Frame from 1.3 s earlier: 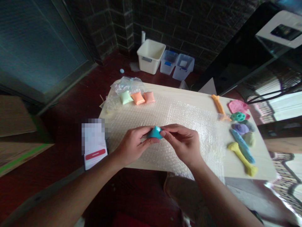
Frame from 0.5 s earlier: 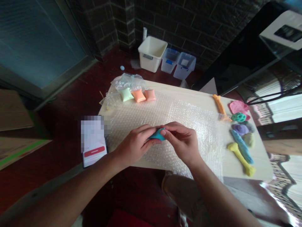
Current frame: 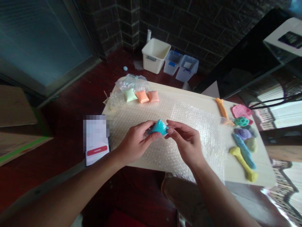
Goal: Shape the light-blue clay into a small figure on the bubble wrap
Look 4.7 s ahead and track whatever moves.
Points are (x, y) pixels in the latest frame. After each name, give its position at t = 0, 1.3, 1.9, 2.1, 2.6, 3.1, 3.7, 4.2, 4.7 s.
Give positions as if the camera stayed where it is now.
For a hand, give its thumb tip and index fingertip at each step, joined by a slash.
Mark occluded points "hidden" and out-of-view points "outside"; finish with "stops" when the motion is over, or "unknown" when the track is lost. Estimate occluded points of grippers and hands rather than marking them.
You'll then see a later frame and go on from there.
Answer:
right hand: (168, 130)/(167, 122) (168, 130)/(165, 127) (164, 135)/(166, 130) (165, 132)/(165, 131) (170, 128)/(168, 130) (170, 131)/(168, 132) (171, 132)/(172, 134) (175, 128)/(171, 130) (169, 129)/(167, 130)

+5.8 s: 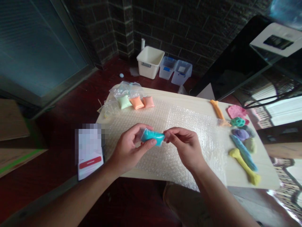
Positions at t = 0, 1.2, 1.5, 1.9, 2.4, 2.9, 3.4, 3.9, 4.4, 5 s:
light-blue clay packet: (153, 137) (150, 135) (149, 134) (149, 134) (152, 137) (151, 135) (154, 143) (154, 146) (152, 143) (149, 131)
left hand: (157, 140)/(153, 131) (157, 138)/(151, 131) (151, 131)/(148, 128) (151, 131)/(148, 128) (156, 136)/(151, 133) (154, 133)/(151, 131) (159, 139)/(157, 137) (160, 140)/(159, 141) (156, 136)/(159, 139) (152, 132)/(154, 130)
right hand: (165, 134)/(165, 135) (159, 149)/(159, 152) (158, 142)/(160, 146) (160, 145)/(161, 145) (164, 147)/(162, 149) (162, 140)/(162, 144) (161, 137)/(164, 140) (163, 138)/(166, 142) (160, 136)/(161, 132) (155, 145)/(154, 150)

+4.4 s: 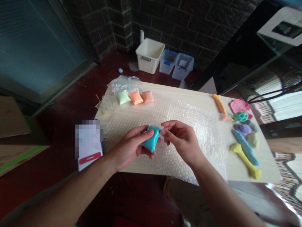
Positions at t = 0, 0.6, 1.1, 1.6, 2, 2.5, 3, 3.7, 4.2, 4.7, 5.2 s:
light-blue clay packet: (151, 138) (148, 126) (149, 129) (149, 131) (149, 131) (149, 130) (147, 132) (152, 126) (152, 129) (153, 130) (154, 131)
left hand: (156, 131)/(159, 134) (151, 128)/(153, 125) (155, 131)/(150, 128) (156, 134)/(151, 132) (154, 130)/(151, 132) (153, 130)/(148, 131) (156, 133)/(150, 134) (154, 132)/(149, 124) (158, 136)/(154, 130) (159, 138)/(158, 131) (162, 138)/(160, 133)
right hand: (160, 132)/(161, 127) (154, 141)/(153, 145) (159, 141)/(162, 146) (160, 139)/(161, 144) (160, 134)/(161, 139) (159, 132)/(160, 137) (161, 135)/(158, 137) (161, 131)/(160, 129) (163, 132)/(165, 131) (164, 133)/(162, 131) (164, 132)/(164, 126)

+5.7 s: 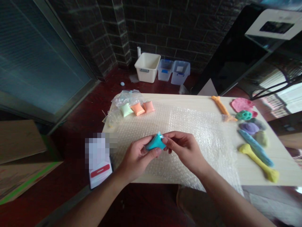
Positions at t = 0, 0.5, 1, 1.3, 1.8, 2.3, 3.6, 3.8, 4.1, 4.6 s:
light-blue clay packet: (156, 143) (155, 140) (156, 142) (157, 142) (152, 138) (155, 137) (161, 132) (161, 132) (162, 131) (162, 128)
left hand: (164, 148)/(164, 144) (158, 143)/(151, 135) (158, 142)/(155, 135) (159, 143)/(154, 134) (156, 140)/(153, 138) (155, 140)/(154, 135) (152, 142)/(156, 145) (153, 141)/(155, 145) (154, 141)/(156, 145) (156, 135)/(157, 145)
right hand: (162, 139)/(160, 140) (162, 138)/(163, 142) (162, 140)/(166, 147) (164, 139)/(168, 145) (161, 141)/(163, 148) (164, 137)/(165, 148) (166, 134)/(167, 145) (166, 134)/(166, 145) (168, 133)/(167, 143) (170, 131)/(168, 141)

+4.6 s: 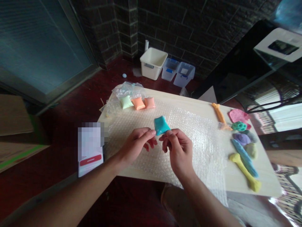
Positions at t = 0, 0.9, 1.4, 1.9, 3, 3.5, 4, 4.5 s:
light-blue clay packet: (161, 125) (160, 122) (159, 124) (163, 125) (159, 128) (154, 127) (158, 125) (161, 126)
left hand: (154, 132)/(154, 142) (155, 134)/(157, 135) (156, 136)/(156, 142) (160, 139)/(161, 141) (155, 137)/(151, 144) (150, 137)/(145, 144) (156, 136)/(153, 142) (156, 135)/(154, 143)
right hand: (169, 130)/(165, 140) (163, 133)/(160, 142) (158, 135)/(158, 142) (163, 137)/(165, 143) (152, 142)/(153, 147) (149, 140)/(151, 149) (157, 136)/(162, 145) (161, 136)/(166, 145)

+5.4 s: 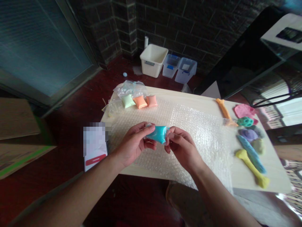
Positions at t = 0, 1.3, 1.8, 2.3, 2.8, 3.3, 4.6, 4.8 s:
left hand: (157, 126)/(155, 129) (152, 125)/(149, 125) (152, 126)/(149, 126) (152, 127)/(148, 125) (153, 128)/(149, 127) (150, 124)/(152, 125) (149, 125)/(147, 128) (150, 125)/(149, 123)
right hand: (168, 134)/(169, 140) (159, 140)/(162, 140) (163, 137)/(164, 141) (162, 137)/(163, 143) (167, 136)/(166, 142) (170, 132)/(170, 143) (166, 142)/(164, 148) (167, 143)/(165, 149)

